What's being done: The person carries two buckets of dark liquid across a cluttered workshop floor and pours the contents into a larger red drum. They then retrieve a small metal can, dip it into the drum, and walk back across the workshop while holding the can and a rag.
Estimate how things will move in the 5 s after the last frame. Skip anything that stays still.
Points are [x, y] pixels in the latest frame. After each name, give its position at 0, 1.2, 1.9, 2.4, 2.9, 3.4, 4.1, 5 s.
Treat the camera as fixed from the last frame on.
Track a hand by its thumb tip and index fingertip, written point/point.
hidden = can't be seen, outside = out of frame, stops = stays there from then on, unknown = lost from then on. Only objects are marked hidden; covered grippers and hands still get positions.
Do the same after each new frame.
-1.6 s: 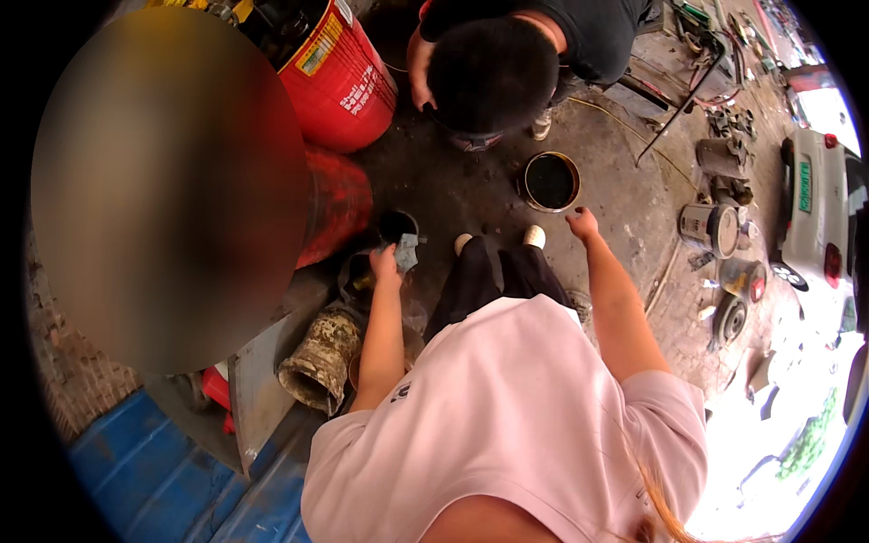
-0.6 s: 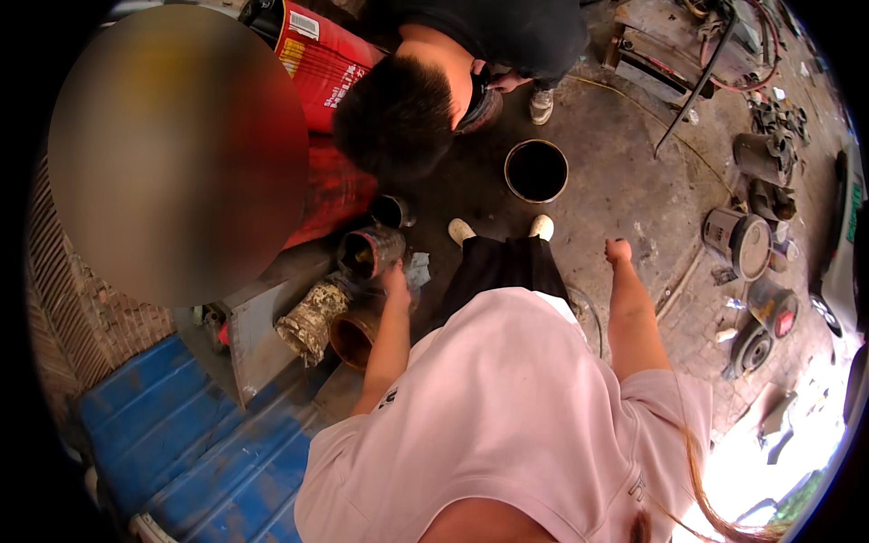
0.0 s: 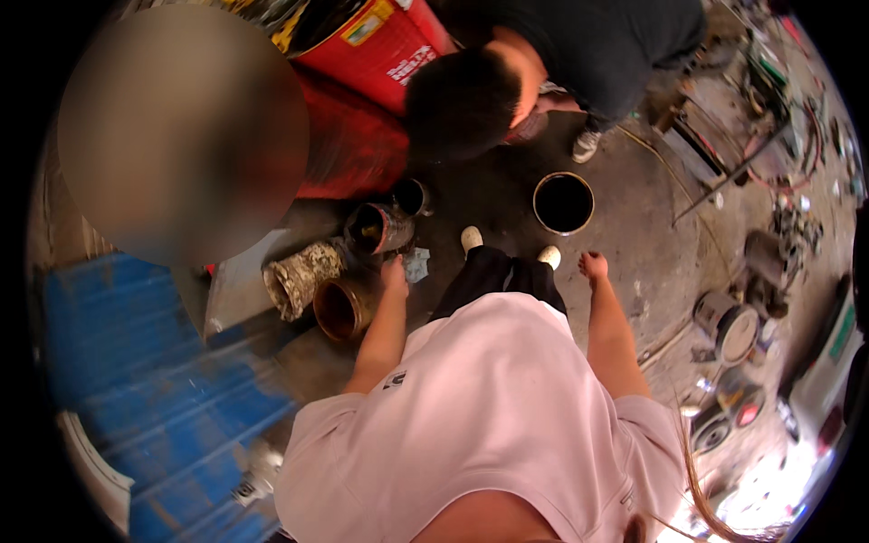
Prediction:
blue-grey rag: [415, 265] [411, 281] [417, 255] [515, 209] [589, 179] [635, 78] outside [590, 27]
left hand: [401, 254]/[397, 256] [398, 280]/[395, 279] [408, 250]/[405, 246] [509, 203]/[508, 195] [580, 174]/[583, 165] [623, 73]/[631, 70] outside [566, 18]/[572, 26]
right hand: [583, 254]/[583, 253] [577, 234]/[579, 232] [593, 271]/[599, 267] [666, 268]/[668, 265] [710, 229]/[711, 227] [712, 92]/[711, 90] [679, 35]/[682, 41] [610, 25]/[620, 31]

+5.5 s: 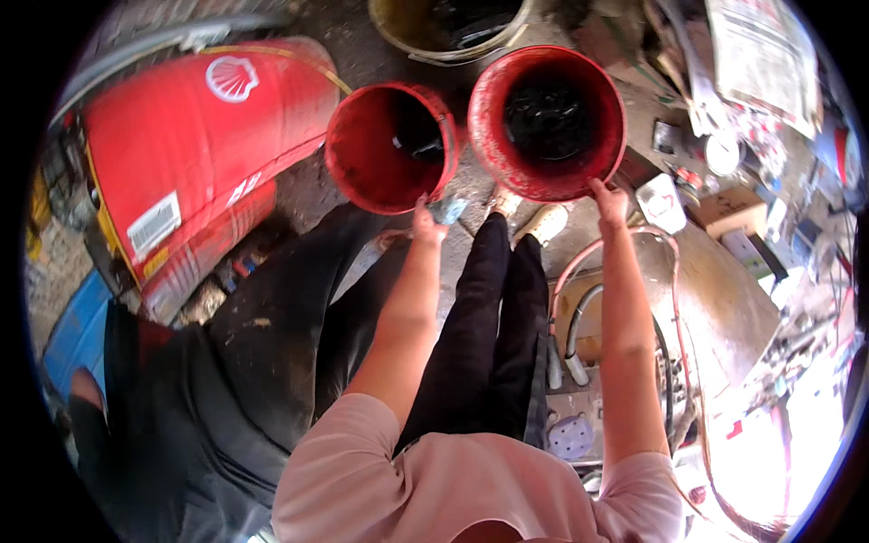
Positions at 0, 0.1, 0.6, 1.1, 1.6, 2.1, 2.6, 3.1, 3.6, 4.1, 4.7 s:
blue-grey rag: [449, 210] [435, 200] [422, 214] [510, 233] [758, 518] outside [515, 526] [435, 434] [418, 422] [464, 459] [465, 493]
red bucket with worn, flaky inside: [547, 124] [556, 131] [687, 265] outside outside [419, 486] [357, 436] [382, 416] [394, 394] [404, 411] [404, 411]
red bucket with dark stains: [391, 148] [386, 143] [404, 152] [604, 144] [788, 462] outside [500, 523] [437, 440] [416, 427] [424, 422] [424, 422]
left hand: [424, 192]/[434, 189] [414, 184]/[425, 180] [416, 213]/[429, 204] [484, 260]/[496, 234] [777, 515]/[757, 498] outside [515, 528]/[513, 525] [442, 441]/[445, 436] [423, 428]/[430, 423] [469, 463]/[472, 461] [467, 497]/[472, 497]
right hand: [591, 180]/[590, 179] [596, 196]/[594, 196] [657, 358]/[650, 345] outside outside [392, 489]/[391, 483] [349, 446]/[349, 439] [377, 426]/[378, 420] [393, 402]/[397, 395] [396, 436]/[396, 429] [468, 498]/[473, 491]

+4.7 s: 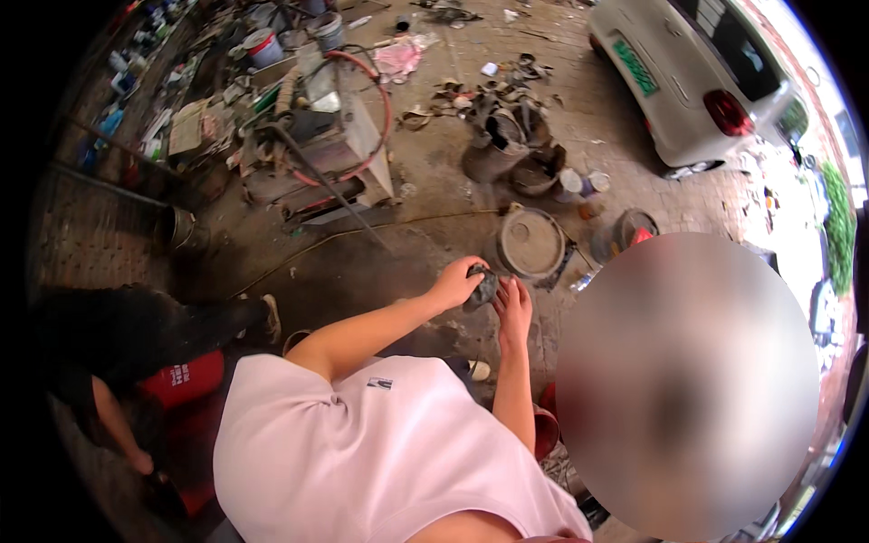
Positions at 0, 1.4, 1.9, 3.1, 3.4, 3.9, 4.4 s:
blue-grey rag: [482, 286] [399, 57] [395, 64] [398, 32] [386, 37] [362, 61] [372, 173]
round metal can lid: hidden [399, 70] [399, 70] [384, 46] [356, 22] [329, 74] [354, 173]
left hand: [480, 278]/[485, 269] [390, 57]/[394, 65] [383, 64]/[385, 70] [393, 33]/[393, 38] [383, 39]/[379, 43] [344, 69]/[349, 69] [360, 168]/[365, 178]
right hand: [515, 285]/[513, 279] [399, 49]/[399, 53] [403, 63]/[404, 66] [384, 35]/[386, 37] [359, 9]/[359, 12] [332, 45]/[319, 49] [353, 143]/[316, 157]

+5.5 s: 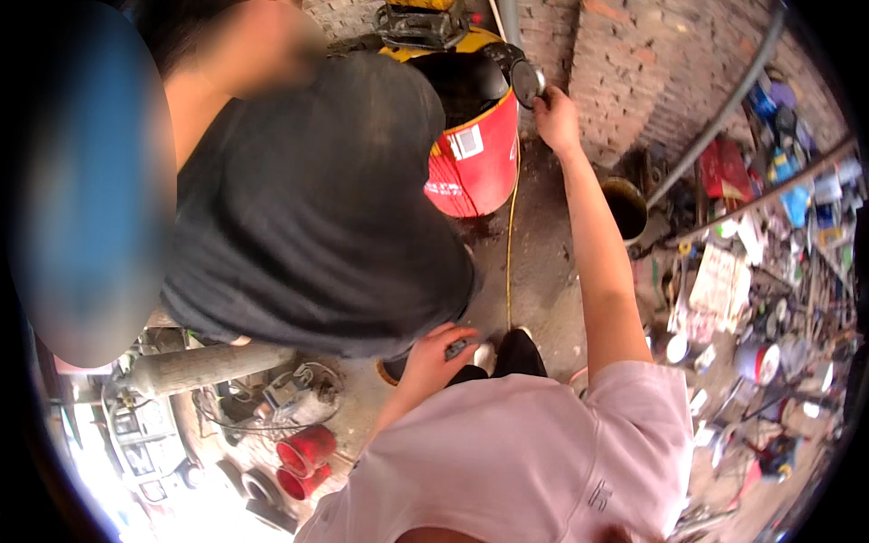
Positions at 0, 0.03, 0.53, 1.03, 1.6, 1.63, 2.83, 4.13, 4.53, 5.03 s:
blue-grey rag: [456, 349] [470, 327] [478, 204] [461, 172] [475, 133] [474, 135] [416, 99] [449, 134] [449, 143] [450, 146]
round metal can lid: [525, 83] [515, 73] [430, 67] [413, 70] [391, 76] [387, 76] [389, 87] [370, 116] [346, 108] [357, 116]
left hand: [475, 347]/[476, 334] [488, 324]/[488, 310] [481, 197]/[481, 189] [465, 161]/[462, 162] [477, 126]/[470, 127] [476, 127]/[470, 128] [416, 94]/[409, 98] [448, 128]/[442, 133] [446, 137]/[439, 143] [449, 138]/[444, 145]
right hand: [540, 105]/[543, 97] [530, 89]/[532, 81] [442, 66]/[439, 60] [425, 65]/[421, 62] [401, 70]/[397, 69] [398, 70]/[393, 69] [401, 75]/[396, 77] [370, 104]/[367, 104] [348, 97]/[344, 98] [358, 104]/[353, 106]

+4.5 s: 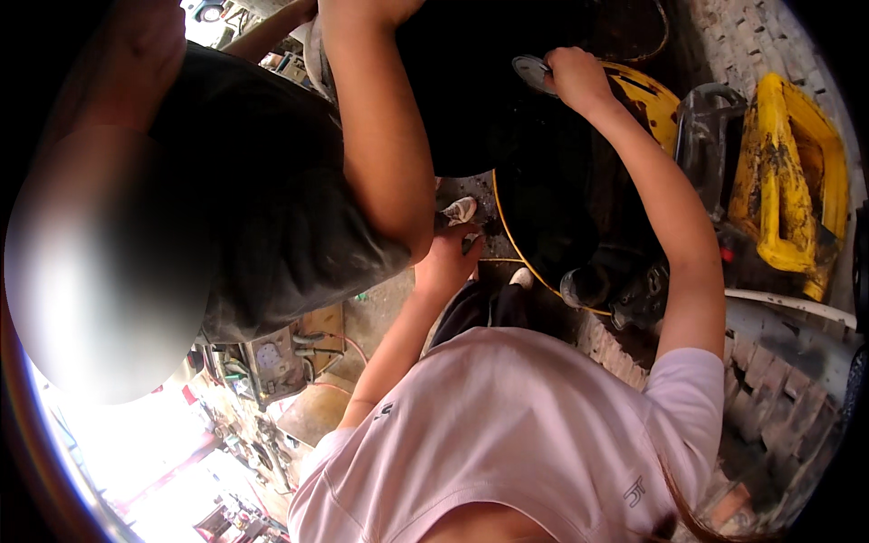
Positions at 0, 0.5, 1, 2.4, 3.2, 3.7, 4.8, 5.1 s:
blue-grey rag: [470, 244] [468, 245] [454, 249] hidden hidden [444, 262] [535, 128] [534, 155]
round metal can lid: [534, 73] [521, 94] [530, 44] [492, 75] [518, 30] [522, 39] [525, 43] [517, 42]
left hand: [478, 240]/[472, 229] [477, 243]/[471, 234] [461, 246]/[454, 238] [463, 247]/[456, 238] [451, 255]/[443, 243] [455, 258]/[449, 250] [509, 110]/[499, 104] [520, 125]/[521, 122]
right hand: [554, 72]/[553, 66] [540, 90]/[539, 84] [553, 46]/[553, 44] [514, 83]/[516, 84] [541, 35]/[543, 35] [537, 44]/[541, 38] [548, 50]/[550, 47] [548, 53]/[545, 51]

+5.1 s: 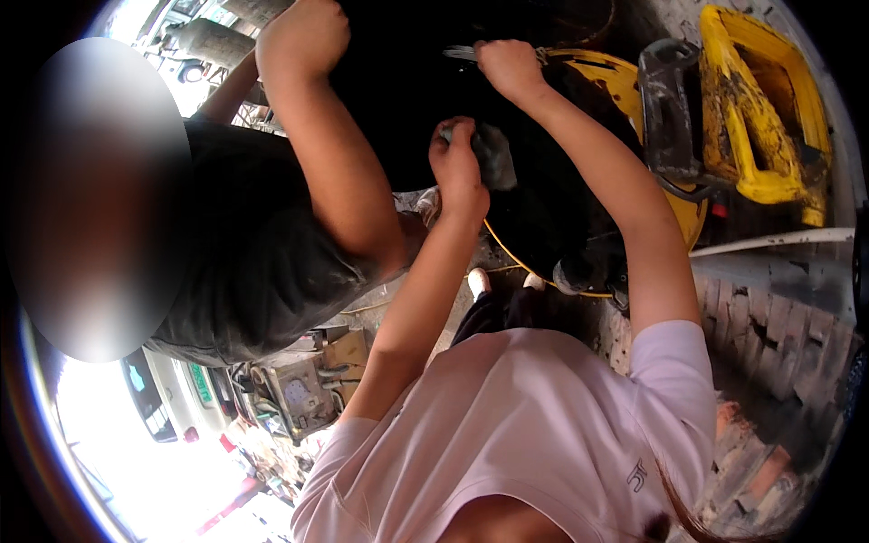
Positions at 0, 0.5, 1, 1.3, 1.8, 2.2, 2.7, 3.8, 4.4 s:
blue-grey rag: [492, 153] [460, 262] [447, 296] [442, 295] stops
left hand: [471, 128]/[473, 126] [478, 262]/[476, 257] [461, 290]/[458, 289] [455, 293]/[452, 292] stops

